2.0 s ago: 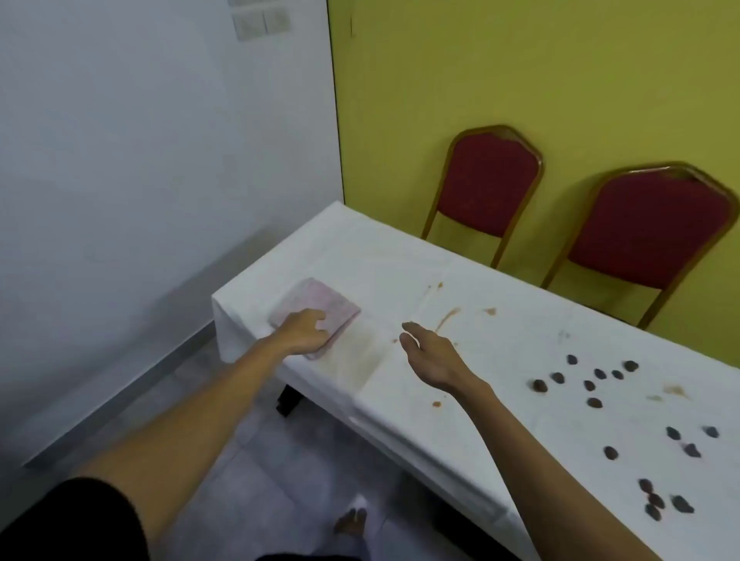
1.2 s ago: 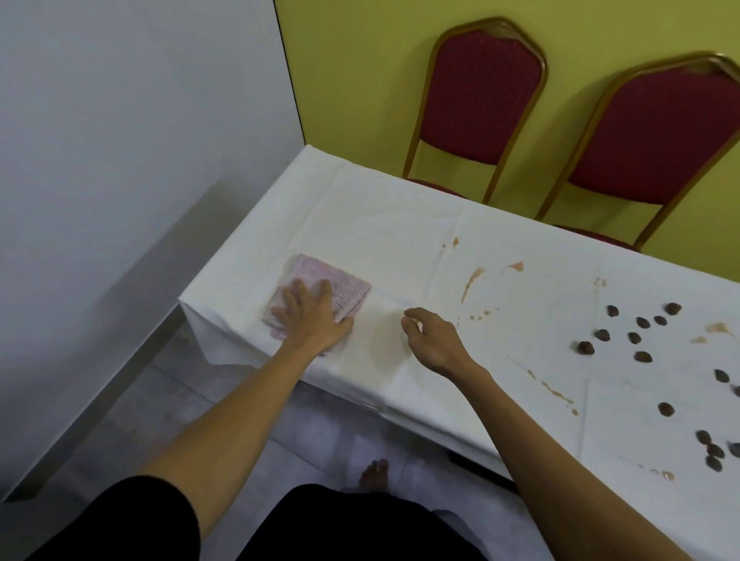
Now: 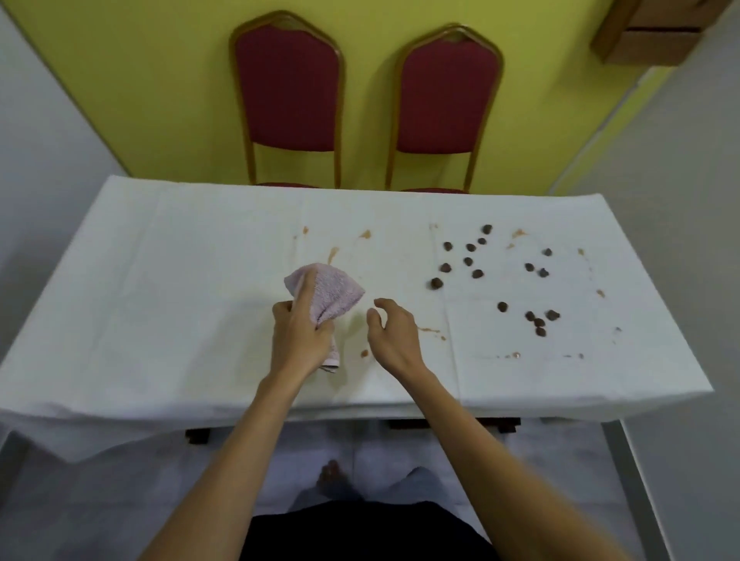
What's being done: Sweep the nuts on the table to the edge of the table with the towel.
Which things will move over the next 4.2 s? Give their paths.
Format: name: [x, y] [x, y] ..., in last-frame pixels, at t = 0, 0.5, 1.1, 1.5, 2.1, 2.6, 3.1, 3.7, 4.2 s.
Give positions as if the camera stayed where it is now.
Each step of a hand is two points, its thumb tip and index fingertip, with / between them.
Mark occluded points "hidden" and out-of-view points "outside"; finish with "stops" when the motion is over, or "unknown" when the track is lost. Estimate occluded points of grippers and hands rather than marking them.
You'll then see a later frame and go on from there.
pink folded towel: [323, 308] [413, 274] [460, 267] [437, 244] [463, 254] [479, 237] [494, 232] [460, 292] [536, 282]
brown nut: [436, 283] [436, 283] [436, 283] [436, 283] [436, 283] [436, 283] [436, 283] [482, 304] hidden
brown nut: [445, 267] [445, 267] [485, 274] [512, 277] [507, 283] [510, 295] [510, 295] [510, 295] hidden
brown nut: [447, 245] [447, 245] [447, 245] [447, 245] [486, 247] hidden hidden hidden hidden
brown nut: [478, 274] [478, 274] [478, 274] [478, 274] [516, 268] [567, 263] [567, 263] [567, 263] hidden
brown nut: [468, 261] [468, 261] [468, 261] [468, 261] [512, 254] [571, 253] [571, 253] [571, 253] hidden
brown nut: [471, 248] [471, 248] [471, 248] [471, 248] [493, 253] [513, 262] [513, 262] [513, 262] hidden
brown nut: [482, 241] [482, 241] [482, 241] [482, 241] [482, 241] [482, 241] [505, 249] hidden hidden
left hand: [325, 314]/[306, 263] [422, 278]/[408, 241] [470, 274]/[463, 243] [449, 243]/[430, 218] [494, 252]/[465, 232] [485, 246]/[479, 217] [501, 245]/[502, 213] [468, 309]/[461, 271] [539, 302]/[536, 265]
right hand: [373, 309]/[376, 302] [523, 307]/[518, 302] [580, 297]/[566, 291] [597, 288]/[585, 283] [586, 274]/[574, 273] [633, 284]/[631, 275] [635, 304]/[635, 283] [645, 318]/[642, 303] [649, 328]/[641, 308]

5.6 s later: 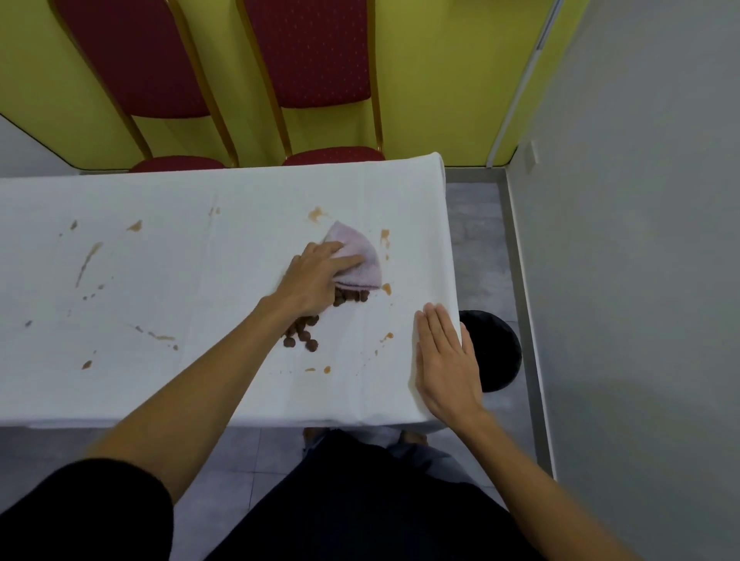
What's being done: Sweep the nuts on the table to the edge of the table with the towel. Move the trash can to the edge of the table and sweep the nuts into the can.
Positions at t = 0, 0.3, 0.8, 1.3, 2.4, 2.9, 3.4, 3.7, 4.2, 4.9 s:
pink folded towel: [345, 259] [255, 267] [297, 315] [344, 296] [347, 279] [350, 309] [329, 288] [338, 287] [321, 293] [321, 293]
left hand: [322, 279]/[361, 253] [233, 298]/[257, 260] [278, 346]/[293, 300] [310, 328]/[343, 290] [299, 311]/[339, 277] [298, 337]/[343, 314] [307, 321]/[331, 287] [328, 322]/[344, 287] [531, 455]/[552, 433] [474, 400]/[458, 390]
right hand: [427, 349]/[429, 314] [427, 348]/[427, 315] [423, 348]/[426, 312] [412, 391]/[430, 355] [400, 410]/[423, 373] [401, 411]/[422, 373] [430, 396]/[443, 368] [410, 388]/[417, 360] [555, 460]/[569, 441] [498, 413]/[520, 407]

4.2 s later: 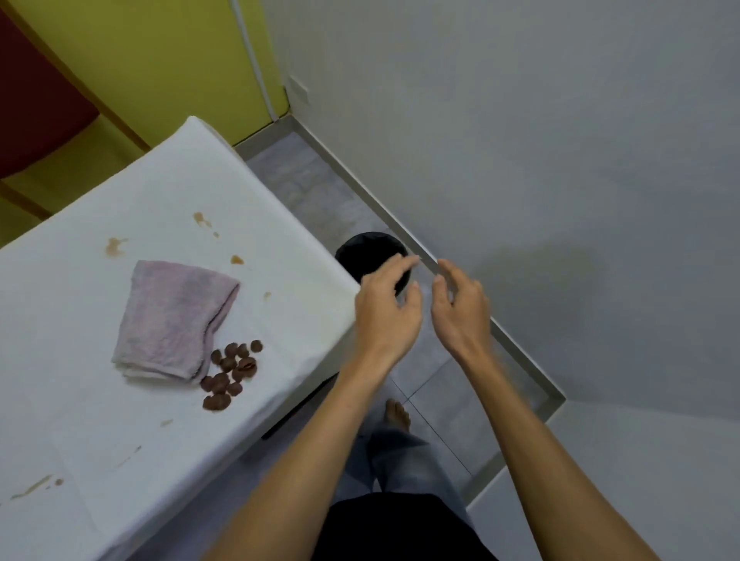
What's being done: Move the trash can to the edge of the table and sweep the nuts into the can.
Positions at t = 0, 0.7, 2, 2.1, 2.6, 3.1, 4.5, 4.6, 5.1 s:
pink folded towel: [173, 320] [173, 320] [173, 320] [173, 320] [173, 320] [173, 320] [204, 319] [208, 320] [231, 326]
black lined trash can: [371, 261] [371, 261] [472, 292] [481, 302] [429, 414] [312, 528] [313, 495] stops
left hand: [415, 281]/[418, 255] [392, 301]/[379, 305] [434, 344]/[421, 324] [435, 358]/[424, 333] [357, 436]/[362, 387] [267, 471]/[288, 444] [192, 365]/[190, 315] [197, 365]/[196, 315] [224, 371]/[221, 323]
right hand: [438, 276]/[441, 258] [413, 295]/[424, 279] [477, 349]/[519, 319] [483, 362]/[528, 331] [464, 465]/[508, 413] [393, 546]/[440, 489] [358, 534]/[396, 481] stops

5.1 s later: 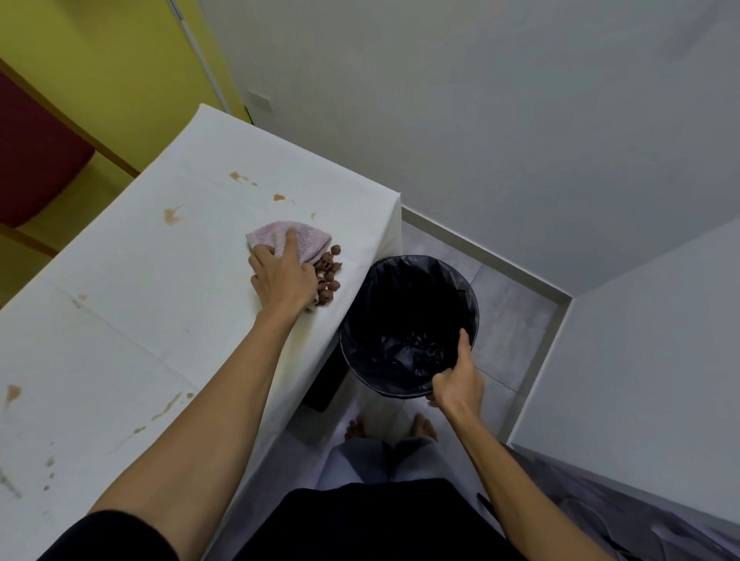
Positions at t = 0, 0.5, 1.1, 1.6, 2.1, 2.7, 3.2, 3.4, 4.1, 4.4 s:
pink folded towel: [288, 254] [337, 266] [276, 243] [364, 278] [300, 260] [305, 257] [417, 304] [419, 291] [418, 313] [416, 313]
black lined trash can: [409, 326] [412, 323] [412, 324] [414, 327] [411, 326] [414, 324] [427, 314] [439, 298] [447, 311] [442, 312]
left hand: [303, 266]/[289, 232] [350, 282]/[339, 242] [289, 262]/[271, 219] [365, 307]/[370, 265] [310, 280]/[305, 245] [313, 275]/[308, 239] [420, 322]/[422, 286] [427, 302]/[425, 266] [429, 313]/[415, 294] [425, 315]/[415, 297]
right hand: [444, 382]/[465, 328] [446, 377]/[468, 325] [449, 378]/[472, 326] [448, 380]/[471, 329] [447, 379]/[471, 328] [449, 377]/[474, 325] [471, 371]/[492, 324] [482, 352]/[500, 307] [476, 341]/[480, 314] [471, 338]/[472, 314]

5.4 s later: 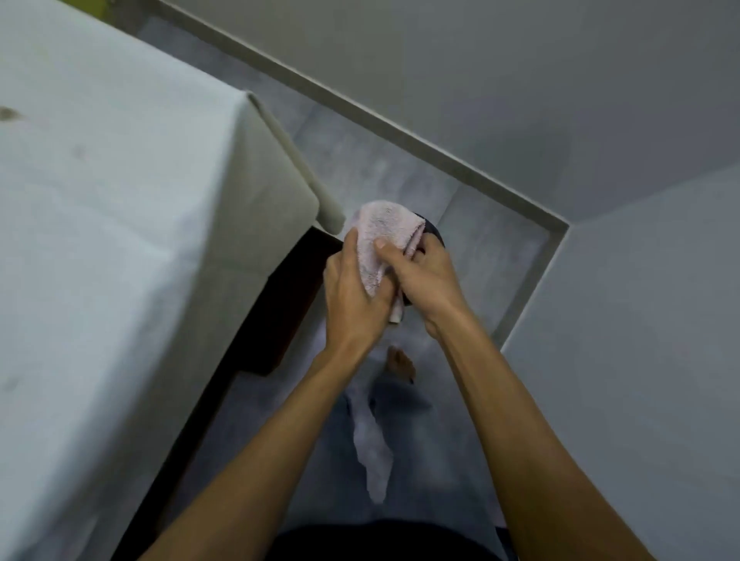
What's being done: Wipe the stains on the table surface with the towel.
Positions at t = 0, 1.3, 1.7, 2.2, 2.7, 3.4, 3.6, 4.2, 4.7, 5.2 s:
pink folded towel: [386, 250] outside [5, 249] outside [44, 168] outside outside outside outside outside
left hand: [393, 267]/[352, 225] outside outside outside outside outside outside outside outside outside
right hand: [376, 241]/[388, 240] outside outside outside [34, 245]/[10, 144] outside outside outside outside outside

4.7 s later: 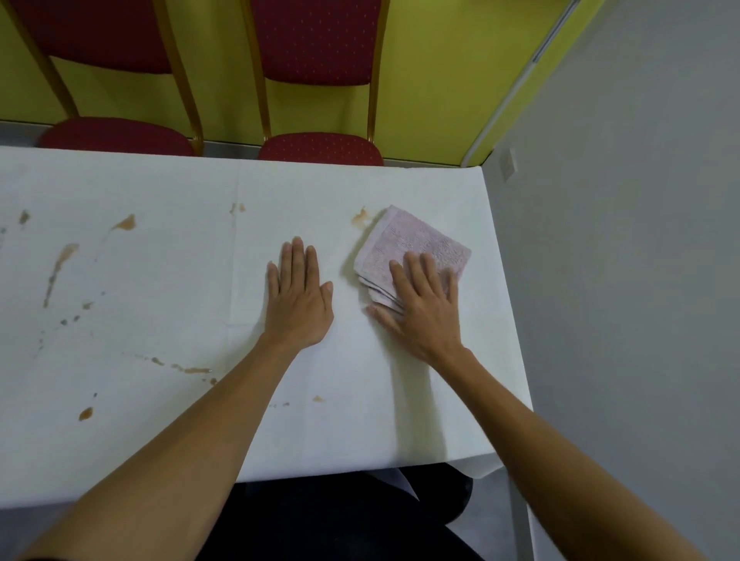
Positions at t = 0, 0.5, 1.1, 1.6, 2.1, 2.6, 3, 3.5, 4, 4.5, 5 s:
pink folded towel: [410, 261] [397, 227] [357, 218] [333, 202] [413, 218] [388, 284] [421, 321] [337, 378] [292, 379] [203, 394] [164, 400]
left hand: [324, 280]/[304, 246] [324, 278]/[302, 242] [285, 272]/[258, 244] [284, 274]/[257, 244] [286, 275]/[261, 246] [296, 286]/[276, 244] [330, 311]/[315, 275] [172, 396]/[137, 364] [71, 454]/[25, 437] [81, 454]/[31, 438] [76, 458]/[28, 438]
right hand: [378, 306]/[397, 267] [363, 253]/[375, 224] [347, 258]/[338, 222] [341, 239]/[325, 203] [412, 257]/[406, 233] [400, 323]/[384, 292] [421, 364]/[416, 325] [346, 420]/[331, 379] [259, 439]/[269, 376] [226, 429]/[190, 392] [174, 445]/[150, 396]

